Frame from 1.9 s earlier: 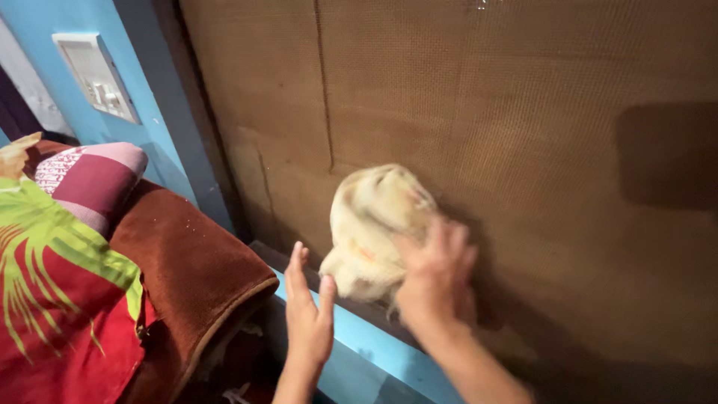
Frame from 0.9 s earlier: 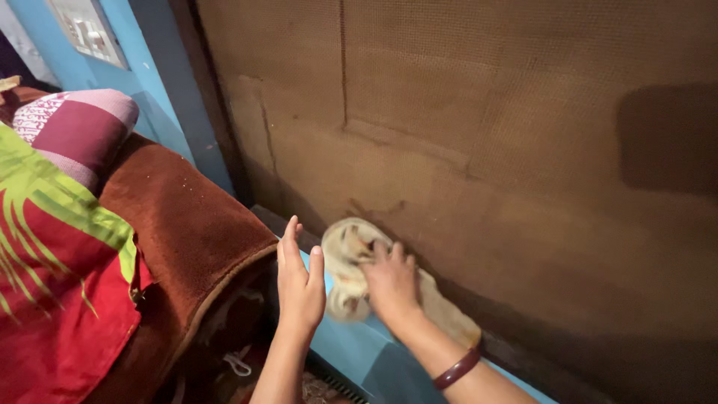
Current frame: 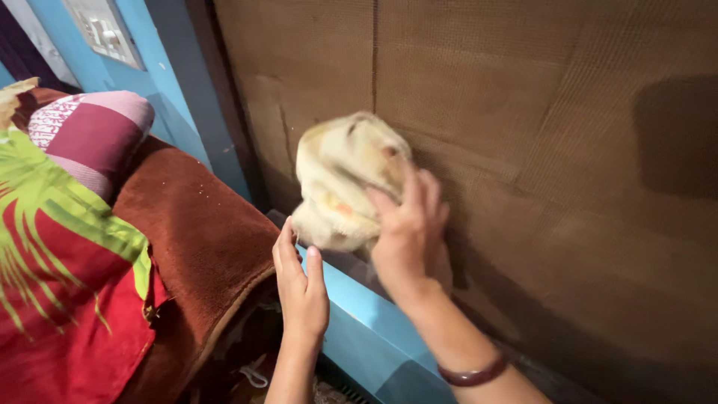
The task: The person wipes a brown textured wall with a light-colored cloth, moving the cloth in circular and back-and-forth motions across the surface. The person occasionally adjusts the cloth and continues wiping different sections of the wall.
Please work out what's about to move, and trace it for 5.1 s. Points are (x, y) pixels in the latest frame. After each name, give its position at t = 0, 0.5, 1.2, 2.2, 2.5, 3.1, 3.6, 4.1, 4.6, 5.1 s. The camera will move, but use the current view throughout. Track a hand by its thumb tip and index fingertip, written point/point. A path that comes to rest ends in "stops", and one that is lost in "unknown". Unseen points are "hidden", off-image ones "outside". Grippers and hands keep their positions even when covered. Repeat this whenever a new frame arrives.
cream cleaning cloth: (353, 185) (358, 249) (498, 213) (448, 291) (500, 191) (396, 229) (368, 265) (350, 199) (397, 130) (415, 224)
left hand: (312, 248)/(289, 218) (308, 257)/(285, 222) (404, 269)/(392, 232) (401, 267)/(386, 227) (377, 259)/(366, 225) (350, 253)/(335, 224) (322, 250)/(308, 221) (313, 251)/(297, 224) (306, 253)/(289, 225) (337, 273)/(322, 241)
right hand: (380, 215)/(371, 196) (387, 256)/(368, 227) (542, 251)/(539, 226) (466, 307)/(458, 280) (539, 226)/(536, 194) (419, 244)/(412, 210) (370, 266)/(366, 257) (357, 216)/(365, 203) (415, 193)/(431, 153) (446, 239)/(433, 215)

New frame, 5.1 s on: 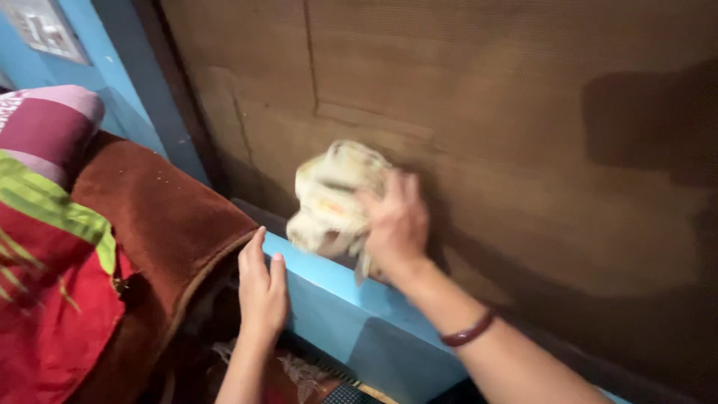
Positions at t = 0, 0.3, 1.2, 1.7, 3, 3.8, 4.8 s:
cream cleaning cloth: (342, 202) (412, 177) (444, 296) (466, 116) (313, 121) (319, 238) (436, 214)
left hand: (276, 254)/(261, 227) (315, 256)/(303, 230) (393, 268)/(384, 236) (341, 247)/(335, 220) (246, 252)/(236, 229) (241, 253)/(231, 231) (346, 264)/(337, 239)
right hand: (371, 212)/(357, 192) (443, 211)/(467, 180) (456, 286)/(445, 267) (480, 175)/(519, 134) (335, 171)/(349, 136) (321, 245)/(325, 224) (472, 231)/(461, 207)

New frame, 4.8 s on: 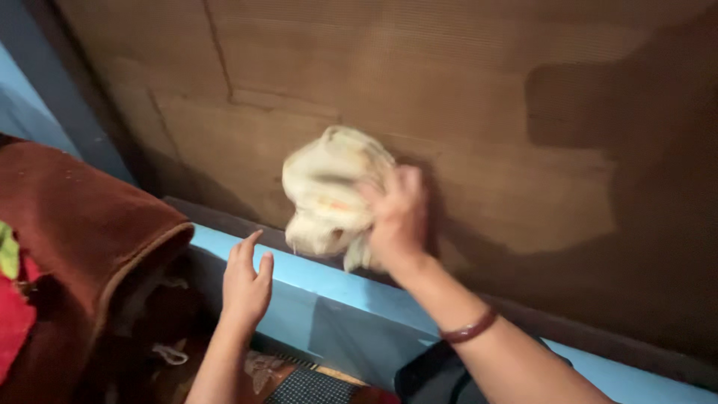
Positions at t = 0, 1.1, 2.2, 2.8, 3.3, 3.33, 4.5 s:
cream cleaning cloth: (339, 193) (331, 243) (184, 102) (223, 239) (163, 135) (164, 149) (250, 273)
left hand: (269, 252)/(259, 231) (267, 267)/(264, 249) (164, 252)/(124, 229) (146, 254)/(101, 234) (130, 253)/(85, 234) (132, 252)/(88, 233) (164, 273)/(155, 249)
right hand: (372, 205)/(360, 183) (335, 247)/(330, 235) (205, 106)/(218, 64) (214, 234)/(213, 231) (120, 147)/(121, 134) (129, 161)/(129, 149) (277, 277)/(258, 262)

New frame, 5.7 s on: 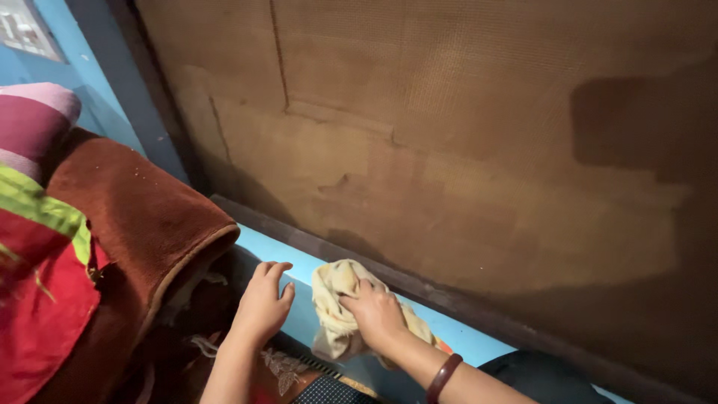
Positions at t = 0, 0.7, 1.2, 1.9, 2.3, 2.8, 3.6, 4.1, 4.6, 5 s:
cream cleaning cloth: (348, 309) (256, 346) outside (336, 371) (328, 367) (353, 358) (377, 300) (368, 252) (329, 285) (413, 201)
left hand: (292, 284)/(288, 265) (226, 358)/(228, 335) (230, 355)/(231, 336) (287, 305)/(288, 290) (318, 272)/(316, 261) (343, 280)/(345, 268) (284, 266)/(282, 247) (288, 265)/(281, 242) (305, 256)/(296, 234) (319, 241)/(306, 214)
right hand: (353, 310)/(340, 297) (279, 348)/(254, 326) (283, 397)/(276, 378) (348, 366)/(349, 356) (355, 355)/(359, 347) (360, 360)/(358, 352) (367, 306)/(360, 296) (376, 291)/(372, 251) (335, 293)/(325, 264) (427, 237)/(425, 219)

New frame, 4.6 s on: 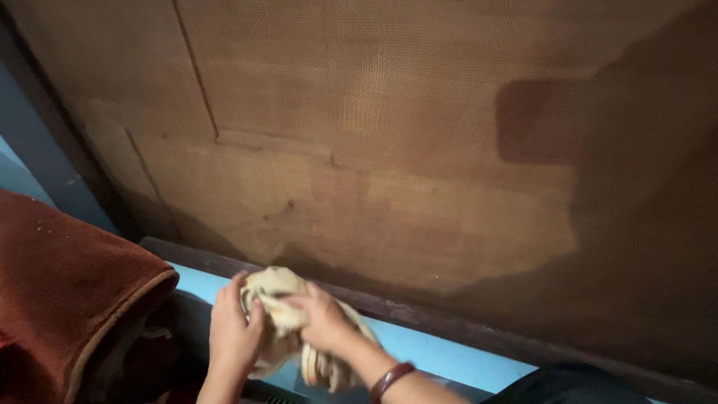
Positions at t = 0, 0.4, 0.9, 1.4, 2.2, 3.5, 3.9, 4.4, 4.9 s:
cream cleaning cloth: (289, 323) (367, 219) (343, 237) (315, 283) (280, 295) (286, 309) (289, 312) (291, 319) (290, 313)
left hand: (258, 296)/(244, 272) (270, 276)/(252, 248) (295, 276)/(279, 247) (281, 281)/(276, 273) (284, 242)/(267, 230) (284, 250)/(264, 231) (302, 260)/(286, 250) (323, 265)/(300, 248) (318, 263)/(295, 242)
right hand: (298, 329)/(282, 300) (388, 256)/(383, 237) (368, 260)/(358, 249) (331, 265)/(323, 253) (343, 287)/(334, 269) (338, 273)/(331, 265) (340, 275)/(333, 266) (345, 273)/(340, 266) (347, 273)/(342, 266)

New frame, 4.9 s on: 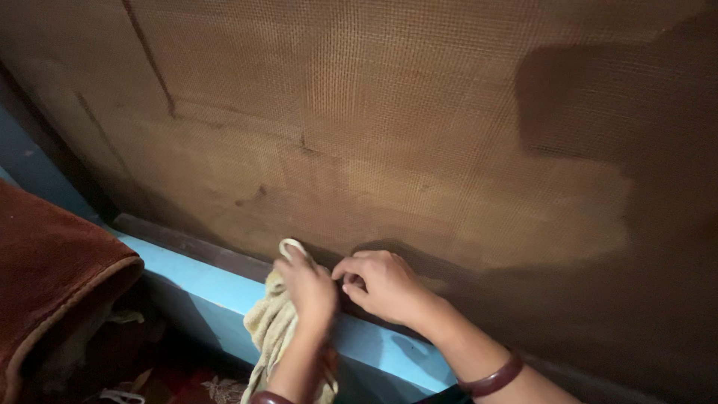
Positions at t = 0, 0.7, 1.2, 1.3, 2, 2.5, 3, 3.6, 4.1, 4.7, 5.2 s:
cream cleaning cloth: (280, 325) (280, 322) (276, 319) (275, 321) (293, 325) (285, 319) (296, 321) (304, 322) (281, 317) (260, 277) (262, 272)
left hand: (315, 270)/(290, 244) (317, 271)/(292, 245) (311, 268)/(284, 243) (312, 271)/(286, 249) (298, 270)/(280, 260) (296, 262)/(279, 254) (298, 260)/(279, 254) (305, 262)/(286, 255) (311, 263)/(284, 245) (289, 239)/(263, 212) (289, 240)/(272, 205)
right hand: (348, 288)/(342, 278) (349, 295)/(343, 284) (349, 298)/(343, 287) (347, 297)/(340, 286) (347, 299)/(338, 285) (350, 300)/(340, 288) (352, 299)/(343, 286) (355, 301)/(345, 286) (355, 306)/(345, 290) (363, 316)/(347, 295) (357, 316)/(343, 297)

